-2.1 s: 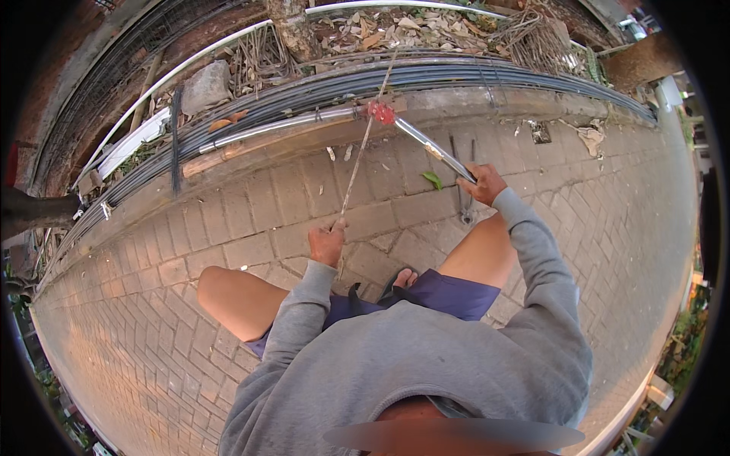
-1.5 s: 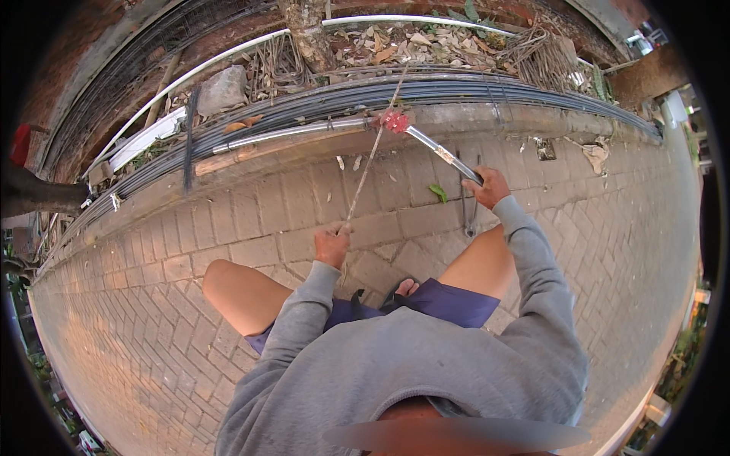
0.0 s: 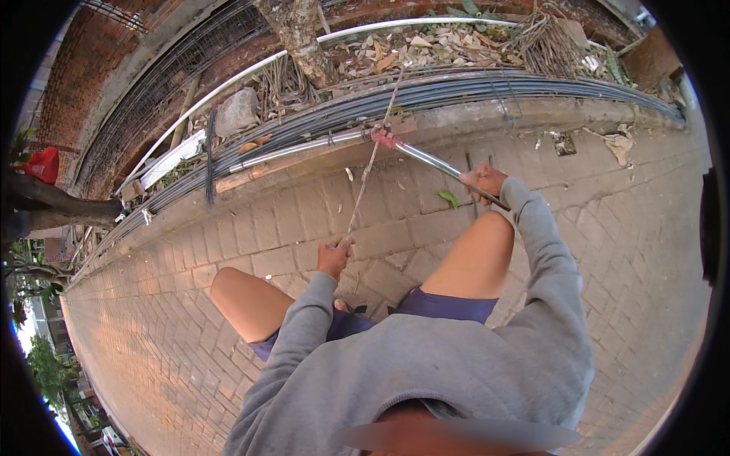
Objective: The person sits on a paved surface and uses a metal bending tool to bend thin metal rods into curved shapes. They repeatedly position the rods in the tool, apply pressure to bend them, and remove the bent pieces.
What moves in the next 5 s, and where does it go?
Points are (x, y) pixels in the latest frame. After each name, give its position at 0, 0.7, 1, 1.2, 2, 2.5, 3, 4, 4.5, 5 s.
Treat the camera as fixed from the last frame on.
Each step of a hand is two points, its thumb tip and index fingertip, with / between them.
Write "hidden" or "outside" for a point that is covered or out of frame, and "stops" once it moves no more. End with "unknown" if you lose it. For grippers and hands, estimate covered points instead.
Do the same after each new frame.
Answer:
chrome bending lever with red head: (431, 161) (437, 170) (444, 172) (436, 184) (395, 196) (409, 197) (402, 205) (405, 202) stops
left hand: (349, 238)/(353, 243) (353, 245)/(358, 255) (356, 244)/(359, 255) (332, 231)/(333, 241) (290, 168)/(289, 174) (289, 175)/(289, 180) (290, 179)/(290, 184) (295, 182)/(294, 189) stops
right hand: (460, 177)/(471, 192) (479, 201)/(494, 206) (480, 201)/(496, 207) (459, 224)/(479, 235) (384, 248)/(396, 266) (410, 250)/(421, 263) (393, 256)/(403, 270) (397, 254)/(408, 268) (400, 251)/(411, 263) (407, 248)/(415, 265)

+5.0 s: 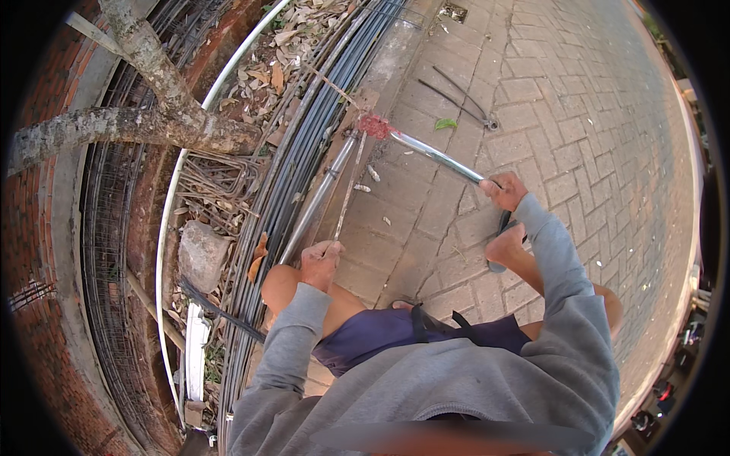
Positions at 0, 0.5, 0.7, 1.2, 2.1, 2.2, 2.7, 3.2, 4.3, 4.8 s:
chrome bending lever with red head: (431, 153) (430, 154) (430, 155) (426, 161) (395, 190) (394, 192) (439, 168) (446, 194) (480, 170) (484, 139)
thin rusty metal rod: (359, 153) (360, 152) (360, 152) (352, 152) (349, 146) (348, 146) (312, 101) (302, 149) (375, 127) (370, 130)
left hand: (338, 245)/(343, 251) (337, 245)/(342, 250) (337, 245)/(342, 254) (316, 242)/(322, 249) (279, 197)/(278, 202) (277, 194)/(277, 197) (267, 201)/(267, 208) (335, 200)/(355, 211) (421, 174)/(441, 180) (416, 182)/(435, 188)
right hand: (479, 185)/(489, 191) (478, 189)/(489, 196) (477, 191)/(488, 196) (471, 200)/(485, 223) (411, 252)/(410, 275) (404, 256)/(403, 278) (432, 245)/(445, 260) (428, 227)/(439, 233) (485, 189)/(493, 197) (499, 162)/(505, 170)

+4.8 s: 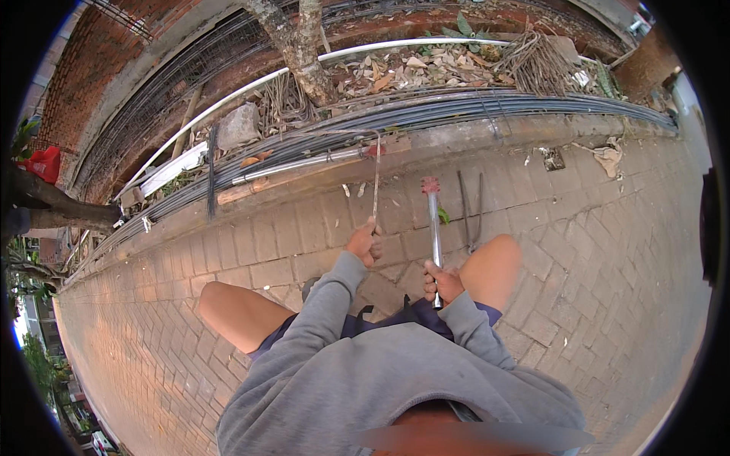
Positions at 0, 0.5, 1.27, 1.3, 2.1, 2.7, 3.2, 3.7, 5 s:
chrome bending lever with red head: (436, 237) (448, 220) (437, 215) (436, 213) (437, 187) (432, 186) (424, 188) (428, 183) (406, 204)
thin rusty metal rod: (378, 160) (379, 160) (377, 160) (377, 161) (376, 152) (375, 153) (375, 144) (378, 142) (382, 140)
left hand: (370, 216)/(376, 232) (373, 220)/(379, 235) (355, 218)/(357, 235) (357, 218)/(358, 235) (352, 210)/(351, 226) (351, 214)/(349, 230) (349, 214)/(351, 230) (348, 213)/(349, 230) (326, 191)/(318, 202)
right hand: (427, 261)/(428, 273) (437, 257)/(441, 276) (445, 263)/(453, 275) (446, 262)/(454, 273) (461, 234)/(469, 238) (456, 234)/(464, 240) (453, 227)/(459, 228) (460, 214)/(465, 212) (412, 241)/(426, 263)

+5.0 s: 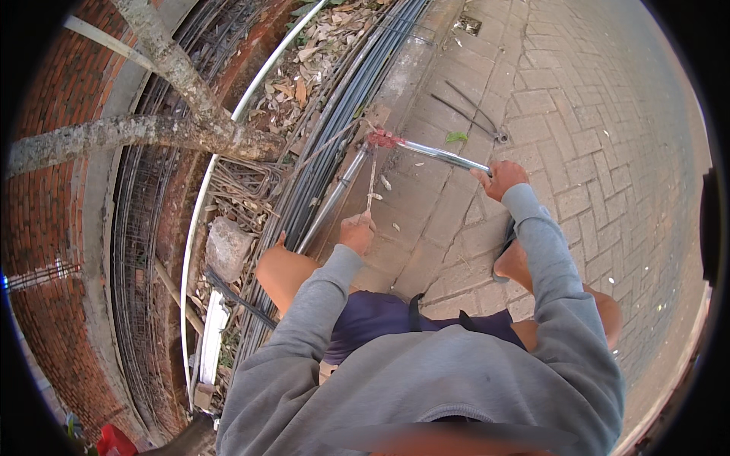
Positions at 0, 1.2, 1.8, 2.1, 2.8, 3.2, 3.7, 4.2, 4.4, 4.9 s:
chrome bending lever with red head: (436, 154) (444, 153) (443, 152) (443, 151) (441, 150) (439, 163) (424, 178) (408, 194) (411, 194) (416, 192)
left hand: (367, 211)/(372, 227) (376, 218)/(380, 228) (375, 219)/(380, 229) (374, 219)/(378, 229) (372, 218)/(375, 225) (370, 217)/(337, 193) (345, 202)/(312, 154) (340, 194)/(313, 159) (336, 198)/(315, 155) (324, 199)/(313, 154)
right hand: (474, 173)/(494, 178) (481, 181)/(498, 186) (483, 170)/(504, 173) (483, 168)/(504, 177) (487, 166)/(509, 185) (482, 189)/(505, 209) (464, 216)/(478, 241) (429, 242)/(433, 268) (431, 240)/(439, 265) (435, 240)/(444, 257)

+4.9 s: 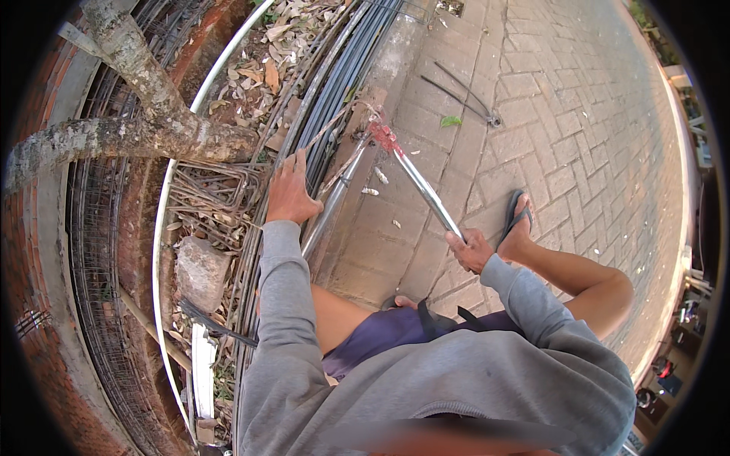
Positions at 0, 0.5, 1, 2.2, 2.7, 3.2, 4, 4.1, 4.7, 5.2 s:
chrome bending lever with red head: (420, 185) (414, 184) (414, 182) (396, 195) (416, 187) (424, 183) (427, 193) stops
thin rusty metal rod: (356, 120) (354, 121) (348, 131) (345, 132) (338, 127) (371, 154) (356, 233) (354, 245) (322, 231) (325, 214)
U-shaped metal rod: (401, 11) (401, 11) (401, 11) (401, 11) (401, 11) (401, 11) (379, 6) (371, 10) (379, 135) (384, 111)
left hand: (315, 201)/(298, 148) (308, 200)/(298, 152) (301, 201)/(293, 150) (294, 183)/(299, 156) (309, 180)/(279, 143) (382, 204)/(345, 202) (363, 303)/(334, 292) (349, 315)/(318, 301) (323, 303)/(286, 294) (316, 295)/(280, 283)
right hand: (447, 235)/(456, 252) (431, 240)/(441, 239) (430, 248)/(445, 252) (407, 272)/(422, 280) (438, 251)/(448, 248) (433, 224)/(444, 223) (390, 21)/(396, 3) (387, 23)/(381, 3) (407, 99)/(383, 75) (422, 85)/(398, 59)

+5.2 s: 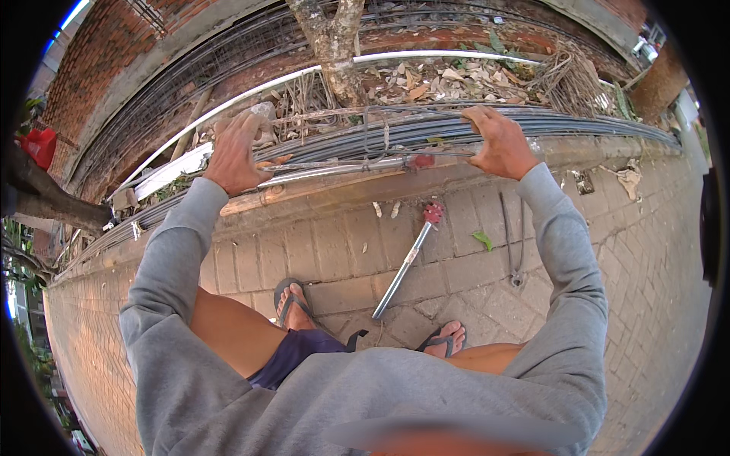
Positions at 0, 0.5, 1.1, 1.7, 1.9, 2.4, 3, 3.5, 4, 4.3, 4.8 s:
chrome bending lever with red head: (409, 259) (409, 259) (409, 259) (412, 261) (417, 259) (448, 249) (475, 214) (444, 227) (419, 218) (403, 219) (393, 214)
thin rusty metal rod: (325, 139) (348, 172) (367, 150) (393, 163) (393, 162) (405, 179) (399, 175) (401, 156) stops
U-shaped metal rod: (420, 131) (520, 126) (531, 140) stops
left hand: (267, 168)/(264, 125) (311, 217)/(331, 230) (314, 164)/(311, 130) (376, 207)/(351, 181) (374, 209)/(353, 176) (400, 231)/(373, 205) (377, 226)/(362, 195) (342, 170)/(365, 140) (346, 175)/(365, 143) (345, 174)/(368, 142) (363, 167)/(370, 146)
right hand: (468, 153)/(463, 115) (511, 133)/(534, 140) (451, 217)/(456, 216) (384, 292)/(400, 293) (391, 294)/(403, 294) (430, 277)/(431, 291) (475, 281)/(487, 290) (432, 288)/(444, 305) (398, 279)/(411, 298) (381, 270)/(384, 288) (356, 275)/(356, 291)

